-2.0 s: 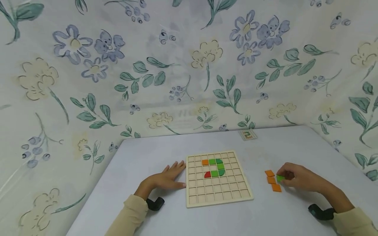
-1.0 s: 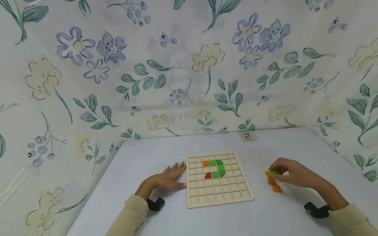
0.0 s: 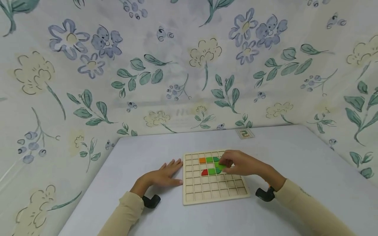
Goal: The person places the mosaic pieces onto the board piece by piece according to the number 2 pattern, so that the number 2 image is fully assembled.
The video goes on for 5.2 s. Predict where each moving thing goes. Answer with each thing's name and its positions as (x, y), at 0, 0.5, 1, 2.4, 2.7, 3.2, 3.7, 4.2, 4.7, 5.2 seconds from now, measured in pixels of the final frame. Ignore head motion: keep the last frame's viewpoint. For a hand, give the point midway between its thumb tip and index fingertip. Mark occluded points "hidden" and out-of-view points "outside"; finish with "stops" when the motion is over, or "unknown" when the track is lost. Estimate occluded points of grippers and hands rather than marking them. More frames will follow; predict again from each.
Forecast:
light green square tile: (221, 167) (211, 172) (205, 175) (204, 180) stops
right hand: (211, 168) (201, 173) (195, 176) (195, 180) (195, 180) (196, 179) (214, 171) (238, 169) (257, 167) (256, 170)

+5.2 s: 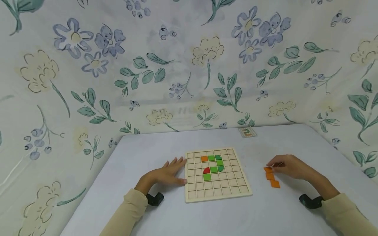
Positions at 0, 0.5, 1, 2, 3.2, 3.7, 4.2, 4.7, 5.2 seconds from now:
orange square tile: (268, 170) (268, 170) (268, 170) (269, 170) (264, 169) (255, 169) (248, 171) (236, 174) (226, 177)
right hand: (257, 168) (256, 171) (255, 171) (256, 171) (252, 170) (244, 170) (238, 170) (225, 174) (215, 178)

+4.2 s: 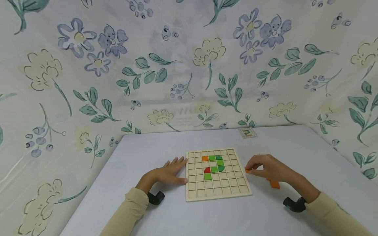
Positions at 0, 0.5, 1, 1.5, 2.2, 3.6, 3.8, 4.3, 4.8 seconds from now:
orange square tile: (248, 171) (236, 173) (226, 177) (215, 180) (209, 183) stops
right hand: (238, 170) (226, 174) (216, 177) (205, 180) (198, 184) (199, 188) (199, 188) (208, 181) (236, 172)

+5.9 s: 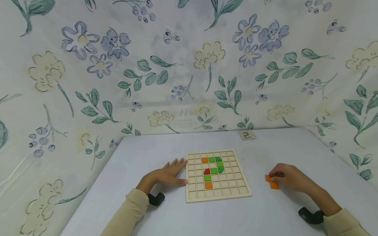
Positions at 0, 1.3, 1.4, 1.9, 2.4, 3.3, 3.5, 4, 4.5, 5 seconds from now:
orange square tile: (269, 178) (269, 178) (268, 178) (269, 177) (267, 174) (249, 171) (243, 172) (229, 173) (220, 177) (217, 179)
right hand: (259, 178) (256, 178) (256, 179) (257, 179) (254, 176) (238, 172) (232, 173) (218, 174) (210, 178) (206, 180)

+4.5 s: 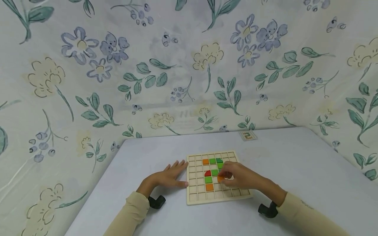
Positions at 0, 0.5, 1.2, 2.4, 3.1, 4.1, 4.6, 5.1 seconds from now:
orange square tile: (221, 178) (217, 181) (217, 186) stops
right hand: (210, 179) (206, 182) (206, 186) (206, 186) (207, 182) (233, 174) (252, 177) (263, 183)

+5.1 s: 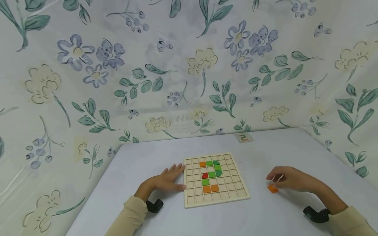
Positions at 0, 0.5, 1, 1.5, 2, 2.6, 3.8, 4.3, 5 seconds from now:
orange square tile: (273, 189) (272, 188) (272, 188) (271, 187) (267, 185) (255, 178) (227, 180) (222, 186) (222, 187)
right hand: (259, 182) (259, 188) (258, 189) (257, 187) (253, 184) (243, 180) (216, 181) (211, 185) (211, 187)

